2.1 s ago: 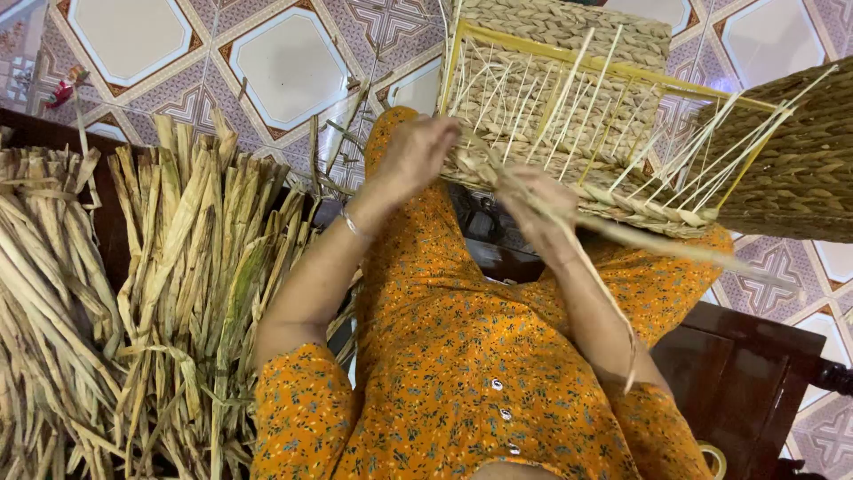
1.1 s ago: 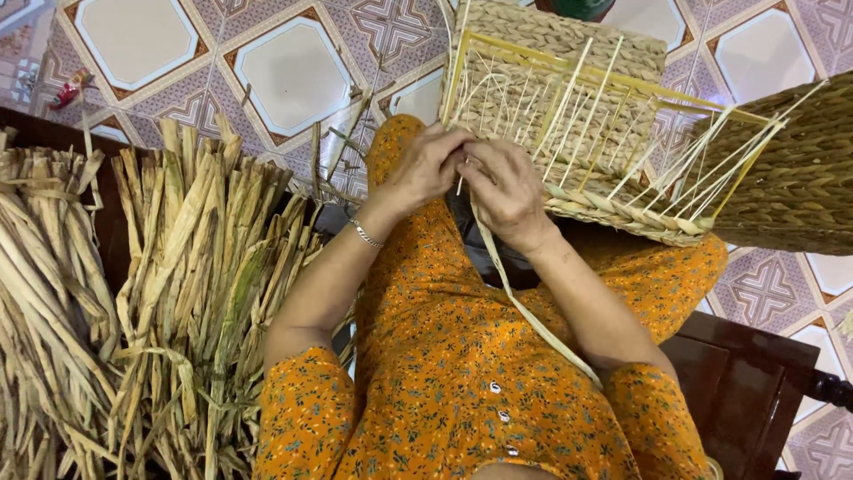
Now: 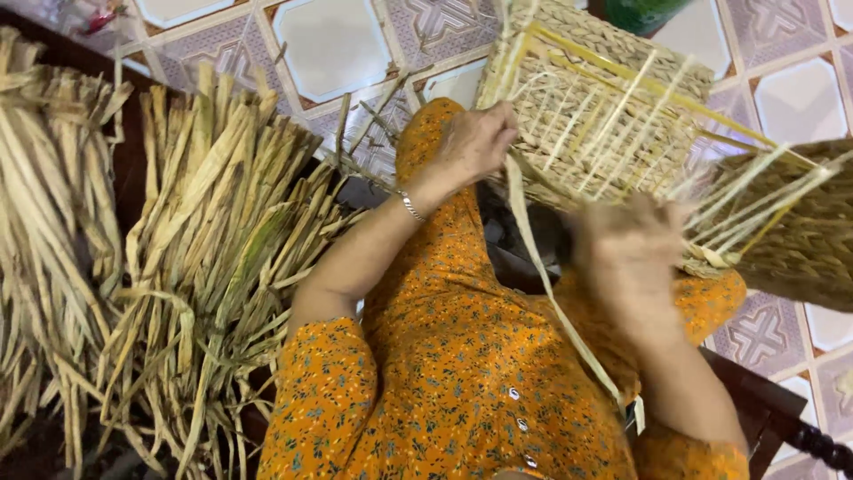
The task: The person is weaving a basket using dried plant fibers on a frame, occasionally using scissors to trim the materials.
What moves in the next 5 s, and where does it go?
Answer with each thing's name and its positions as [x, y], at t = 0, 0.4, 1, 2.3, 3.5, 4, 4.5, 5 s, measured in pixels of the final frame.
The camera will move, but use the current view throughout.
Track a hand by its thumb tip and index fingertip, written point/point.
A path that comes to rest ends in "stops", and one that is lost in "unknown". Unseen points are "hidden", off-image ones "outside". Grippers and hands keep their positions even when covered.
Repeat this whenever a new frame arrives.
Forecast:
unfinished woven basket on yellow frame: [626, 167] [603, 167] [638, 132] stops
black-handled scissors: hidden hidden hidden [728, 396] [745, 388] [751, 338] [768, 354] [814, 379]
brownish dried fiber strand: hidden hidden [276, 154] [653, 259] [672, 264] [691, 282] [691, 294] [688, 314]
long pale dried fiber strand: [549, 287] [564, 236] stops
thin tan dried fiber strand: [566, 193] [649, 213] stops
left hand: [512, 131]/[508, 130] [462, 134]/[462, 111] [280, 153]/[279, 148] [665, 260]/[668, 256] [712, 217]/[714, 220] [718, 244]/[717, 245] [731, 245]/[733, 245] [725, 281]/[711, 275]
right hand: [586, 212]/[594, 224] [634, 254]/[653, 254] [518, 222]/[522, 219] [757, 307]/[766, 282] [697, 379]/[746, 388] [650, 346]/[730, 317] [650, 342]/[726, 326] [666, 346]/[730, 322]

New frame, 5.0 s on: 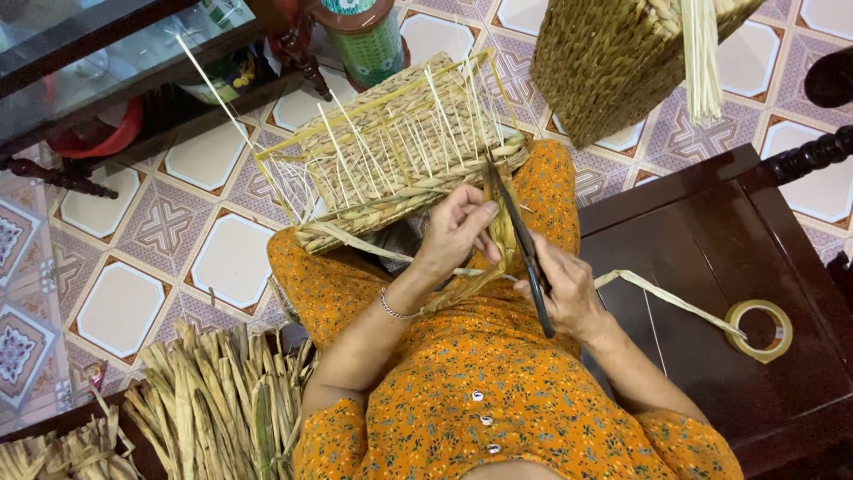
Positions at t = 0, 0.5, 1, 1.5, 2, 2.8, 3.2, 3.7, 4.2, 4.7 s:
black-handled scissors: [524, 243] [581, 224] [498, 234] [470, 215] [585, 233] [540, 286] stops
brownish dried fiber strand: [501, 247] [392, 158] [388, 114] [421, 94] [407, 113] [329, 234] [330, 246] [377, 228] [422, 216] [404, 223]
long pale dried fiber strand: [400, 256] [400, 256] [400, 256] [400, 256] [400, 256] [400, 256] [400, 256] [400, 256] [400, 256] [377, 263]
left hand: [491, 207]/[485, 210] [334, 37]/[342, 46] [219, 43]/[235, 62] [157, 41]/[182, 73] [125, 45]/[156, 86] [276, 241]/[276, 239] [241, 271]/[260, 270] [338, 245]/[344, 236] [314, 221]/[312, 217] [295, 249]/[291, 251]
right hand: [509, 282]/[527, 225] [576, 251]/[587, 211] [520, 287]/[526, 216] [484, 259]/[495, 198] [570, 262]/[589, 225] [532, 213]/[534, 200] [398, 252]/[392, 246] [345, 247]/[331, 229] [330, 210]/[337, 207] [318, 227]/[326, 226]

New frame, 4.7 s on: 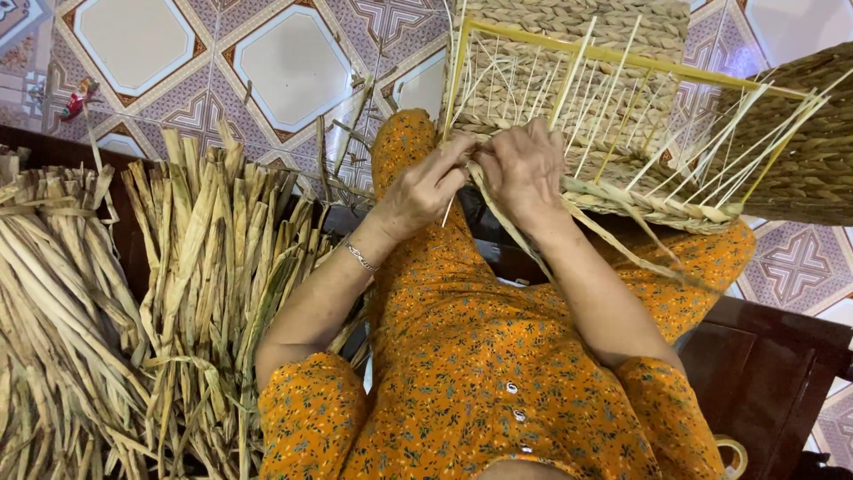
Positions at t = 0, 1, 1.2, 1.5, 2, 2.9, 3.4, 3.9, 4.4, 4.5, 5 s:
brownish dried fiber strand: [593, 227] [605, 227] [525, 182] [565, 216] [561, 235] [563, 224] [552, 214] [694, 186] [582, 171] [562, 166] [627, 215]
long pale dried fiber strand: [513, 229] [623, 202] [670, 156] [679, 101] [657, 151] [589, 197] [584, 193] [591, 220] [598, 248] [601, 269] [578, 214]
left hand: [463, 170]/[458, 170] [490, 145]/[500, 146] [484, 185]/[504, 148] [502, 178]/[496, 178] [502, 177]/[491, 169] [509, 135]/[515, 80] [509, 148]/[499, 153] [508, 194]/[525, 173] [522, 158]/[521, 151] [520, 175]/[509, 166] [518, 147]/[515, 118]
right hand: [482, 152]/[492, 157] [538, 184]/[540, 179] [531, 137]/[545, 134] [534, 133]/[538, 138] [541, 151]/[560, 154] [545, 178]/[560, 184] [540, 206]/[547, 207] [548, 145]/[562, 143] [554, 177]/[562, 173] [538, 171]/[559, 159] [560, 167]/[562, 184]

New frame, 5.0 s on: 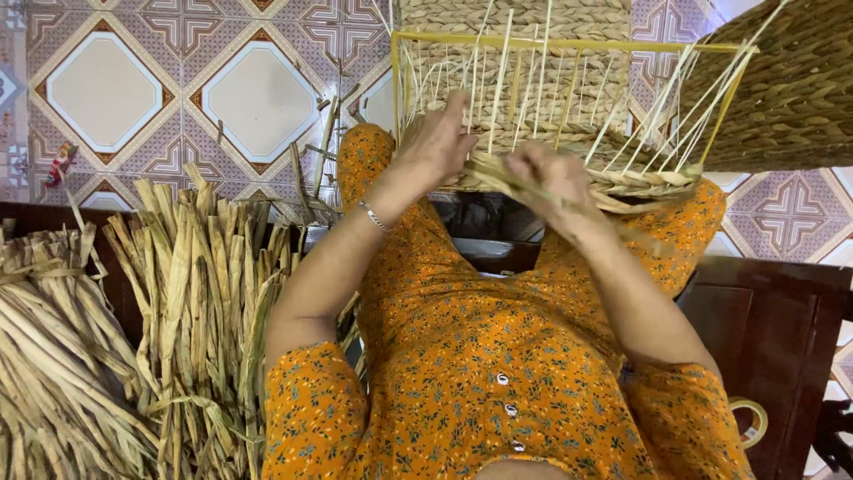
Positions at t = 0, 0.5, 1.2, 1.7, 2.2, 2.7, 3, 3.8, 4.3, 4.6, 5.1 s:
brownish dried fiber strand: [586, 193] [511, 180] [552, 211] [518, 191] [531, 191] [630, 162] [542, 161] hidden hidden hidden hidden
left hand: [471, 145]/[463, 118] [473, 149]/[475, 154] [489, 162]/[489, 145] [485, 139]/[485, 136] [470, 141]/[489, 134] [484, 185]/[507, 152] [517, 194]/[493, 179] [512, 139]/[512, 117] [513, 152]/[513, 160] [492, 183]/[527, 140] [531, 211]/[514, 183]
right hand: [514, 157]/[521, 173] [534, 198]/[526, 192] [530, 171]/[539, 160] [527, 177]/[545, 172] [551, 197]/[569, 181] [547, 145]/[554, 151] [568, 151]/[570, 154] [549, 169]/[557, 165] [563, 214]/[573, 203] [542, 232]/[553, 194] [580, 163]/[583, 163]

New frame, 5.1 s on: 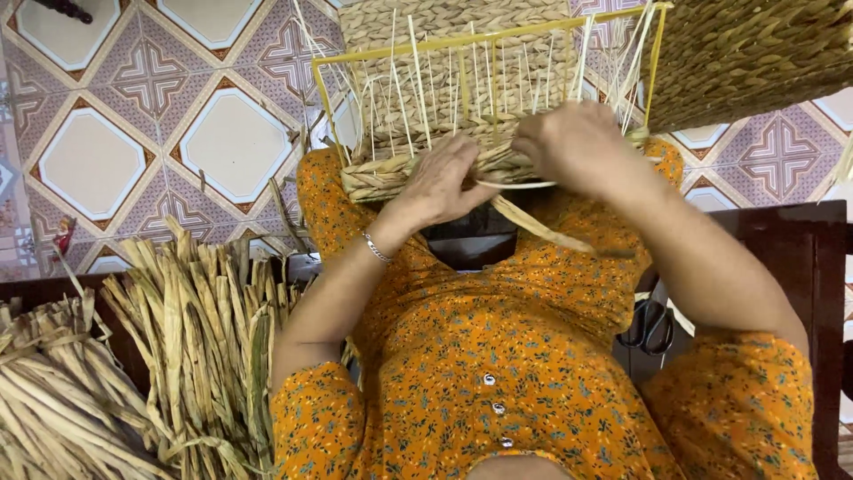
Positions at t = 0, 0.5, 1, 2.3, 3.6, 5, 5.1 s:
unfinished woven basket on yellow frame: [490, 111] [490, 110] [488, 111] [475, 116] [476, 113] [467, 115] [468, 114]
left hand: [495, 200]/[474, 177] [467, 165]/[466, 166] [468, 143]/[461, 89] [491, 138]/[483, 156] [502, 186]/[526, 151] [503, 138]/[520, 108] [497, 143]/[520, 129]
right hand: [525, 145]/[530, 144] [497, 149]/[516, 136] [506, 190]/[527, 163] [498, 113]/[501, 108] [536, 137]/[544, 132] [559, 175]/[570, 156] [561, 173]/[569, 154]

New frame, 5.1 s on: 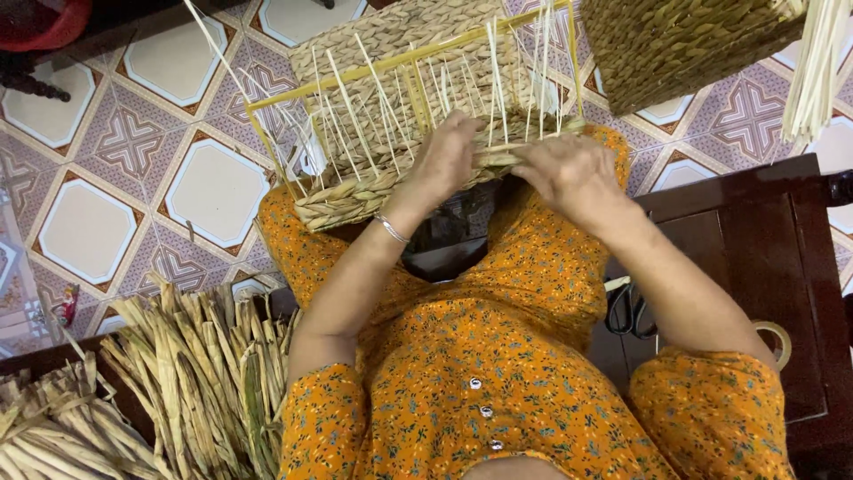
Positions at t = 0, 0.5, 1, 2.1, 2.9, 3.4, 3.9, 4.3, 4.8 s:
unfinished woven basket on yellow frame: [426, 127] [432, 128] [431, 127] [417, 124] [398, 151] [419, 151] [395, 157] stops
folded tan dried fiber strand: hidden hidden hidden hidden hidden hidden [201, 372] [272, 306] [402, 275]
left hand: [459, 150]/[478, 133] [496, 186]/[491, 171] [492, 162]/[503, 146] [285, 186]/[255, 170] [267, 198]/[274, 208] [262, 251]/[239, 239] [217, 355]/[196, 357] [267, 322]/[272, 307] [365, 301]/[364, 284]
right hand: [518, 170]/[522, 151] [516, 130]/[521, 130] [523, 145]/[531, 137] [547, 135]/[573, 135] [522, 150]/[542, 154] [545, 162]/[561, 164] [564, 161]/[569, 149] [447, 230]/[440, 220] [531, 177]/[517, 162]

